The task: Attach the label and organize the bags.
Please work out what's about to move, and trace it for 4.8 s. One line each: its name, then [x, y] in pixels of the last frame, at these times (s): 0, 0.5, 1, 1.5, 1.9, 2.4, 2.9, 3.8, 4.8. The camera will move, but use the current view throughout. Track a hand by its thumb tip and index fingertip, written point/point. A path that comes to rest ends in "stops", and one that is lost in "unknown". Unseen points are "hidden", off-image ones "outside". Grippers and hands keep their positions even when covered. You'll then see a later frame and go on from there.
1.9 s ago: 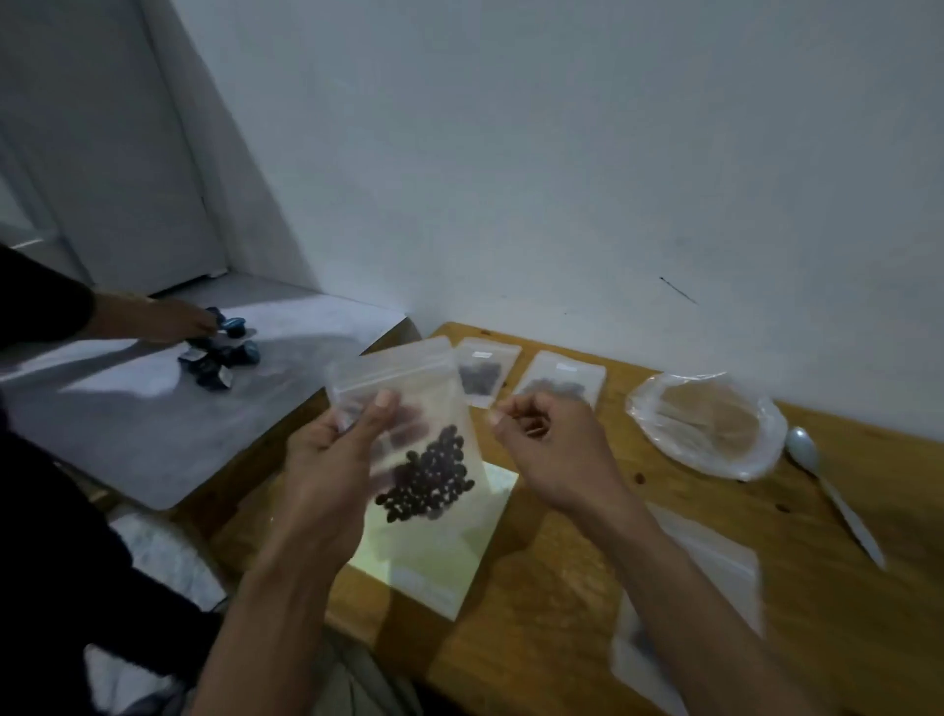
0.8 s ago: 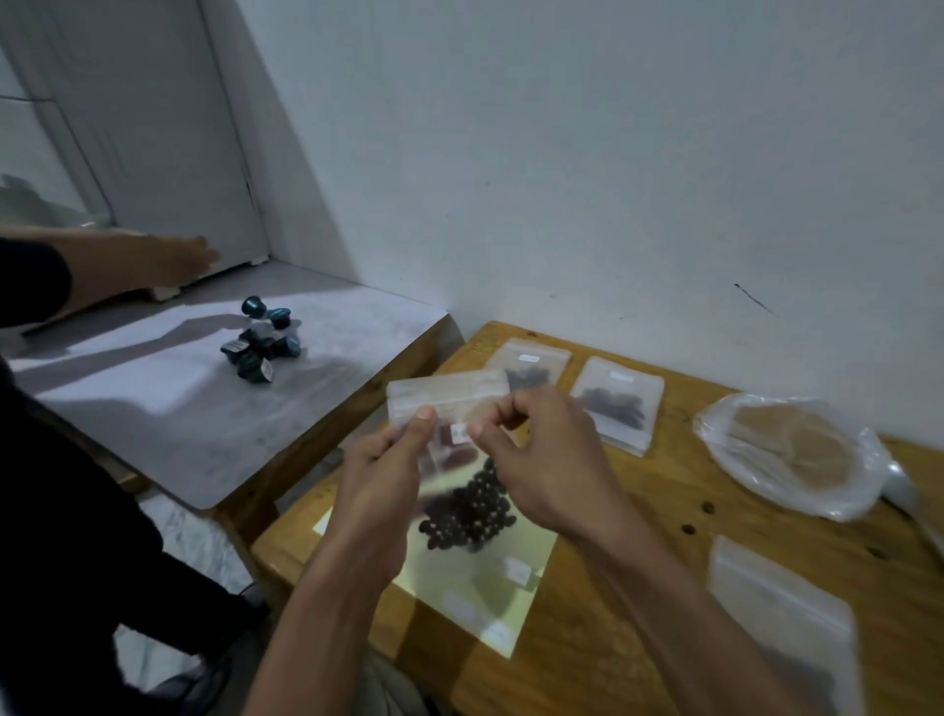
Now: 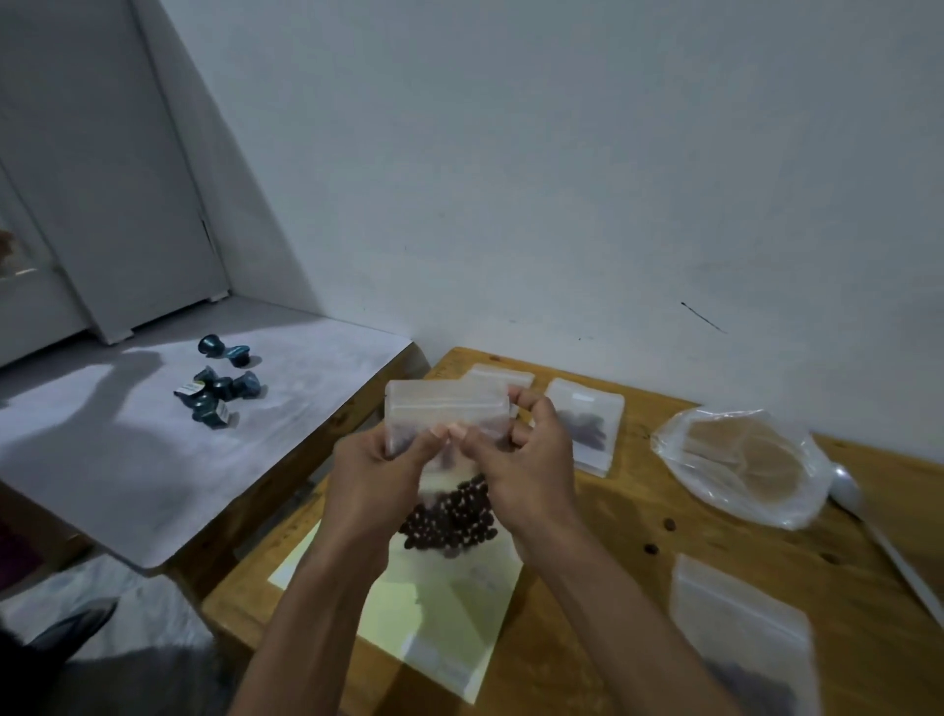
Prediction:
frosted zip pouch of coffee beans: [450, 487] [438, 442] [389, 434] [391, 453] [462, 433] [488, 400] [493, 390] stops
frosted zip pouch of coffee beans: [745, 657] [745, 657] [745, 657] [745, 657] [745, 657] [745, 657] [745, 657] [727, 672] [304, 536]
small white label sticker: [448, 434] [447, 393] [394, 390] [399, 403] [466, 390] [494, 374] stops
left hand: [447, 425]/[451, 431] [432, 383]/[438, 392] [371, 382]/[370, 407] [375, 402]/[366, 434] [456, 384]/[458, 391] [484, 396]/[459, 365] [501, 395]/[483, 379] [714, 587]/[696, 574] [266, 458]/[283, 472]
right hand: [443, 426]/[492, 387] [443, 428]/[462, 398] [457, 557]/[459, 489] [460, 589]/[459, 540] [487, 410]/[496, 388] [509, 386]/[522, 370] [535, 401]/[536, 392] [776, 594]/[814, 539] [418, 485]/[447, 500]

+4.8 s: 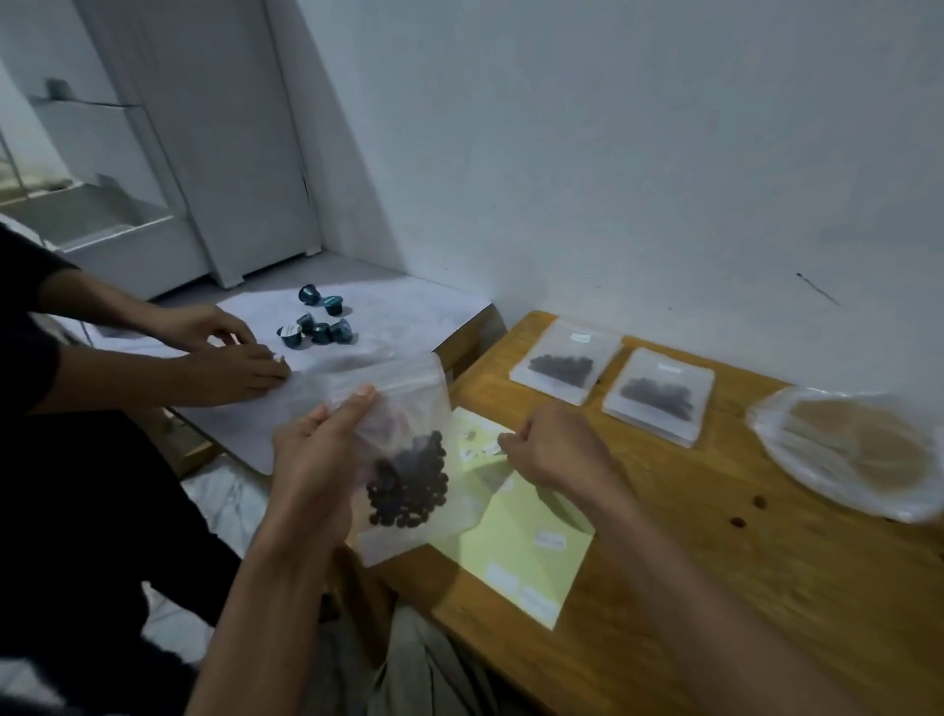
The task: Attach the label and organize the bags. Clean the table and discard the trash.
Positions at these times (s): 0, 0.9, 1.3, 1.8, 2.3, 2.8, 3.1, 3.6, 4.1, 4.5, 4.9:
frosted zip pouch of coffee beans: [404, 461] [493, 452] [521, 456] [551, 436] [622, 387] [657, 375] [660, 378] [653, 382] stops
small white label sticker: [496, 446] [490, 404] [514, 403] [559, 387] [643, 335] [672, 352] [670, 358] stops
left hand: [376, 387]/[389, 401] [471, 370]/[489, 384] [525, 395]/[520, 385] [565, 383]/[555, 364] [627, 380]/[590, 331] [645, 377]/[633, 356] [648, 376]/[642, 382] [679, 392]/[675, 374] [717, 484]/[734, 491] [706, 483]/[720, 475] [703, 485]/[722, 481]
right hand: [500, 433]/[528, 449] [488, 395]/[510, 408] [521, 393]/[553, 384] [568, 385]/[610, 352] [637, 358]/[698, 332] [664, 390]/[682, 375] [669, 385]/[678, 378] [751, 450]/[732, 437] [810, 481]/[792, 463] [758, 494]/[760, 485] [785, 483]/[785, 477]

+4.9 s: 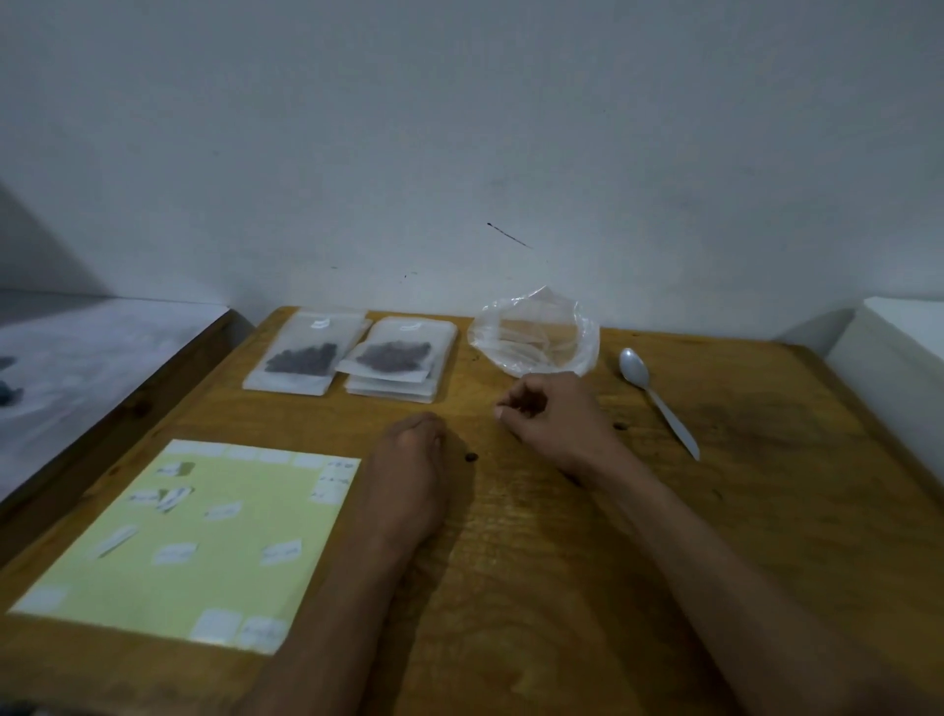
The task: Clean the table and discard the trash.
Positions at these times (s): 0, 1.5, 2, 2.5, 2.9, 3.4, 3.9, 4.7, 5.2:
loose coffee bean: [619, 425] [619, 425] [619, 425] [580, 413] hidden hidden hidden hidden hidden
left hand: [433, 435]/[451, 425] [524, 439]/[508, 422] [524, 441]/[505, 415] [521, 440]/[503, 414] [598, 497]/[579, 464] [653, 519]/[640, 482] [890, 635]/[851, 575] outside outside
right hand: [494, 409]/[495, 404] [623, 414]/[619, 417] [610, 398]/[604, 417] [575, 400]/[586, 412] [688, 508]/[682, 530] [686, 600]/[684, 597] outside outside outside

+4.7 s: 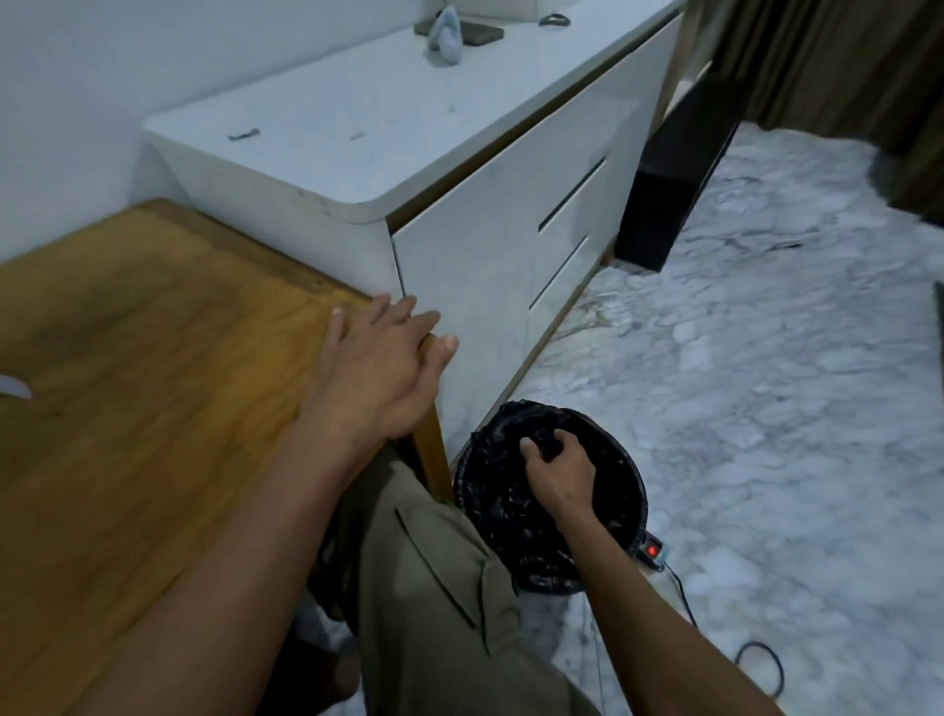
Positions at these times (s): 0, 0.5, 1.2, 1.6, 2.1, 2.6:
empty clear plastic bag: outside outside outside outside outside [530, 270]
left hand: [450, 330]/[439, 306] [405, 333]/[395, 314] outside outside outside [480, 305]/[436, 220]
right hand: [523, 436]/[556, 432] [495, 358]/[520, 333] outside outside outside [552, 309]/[606, 228]

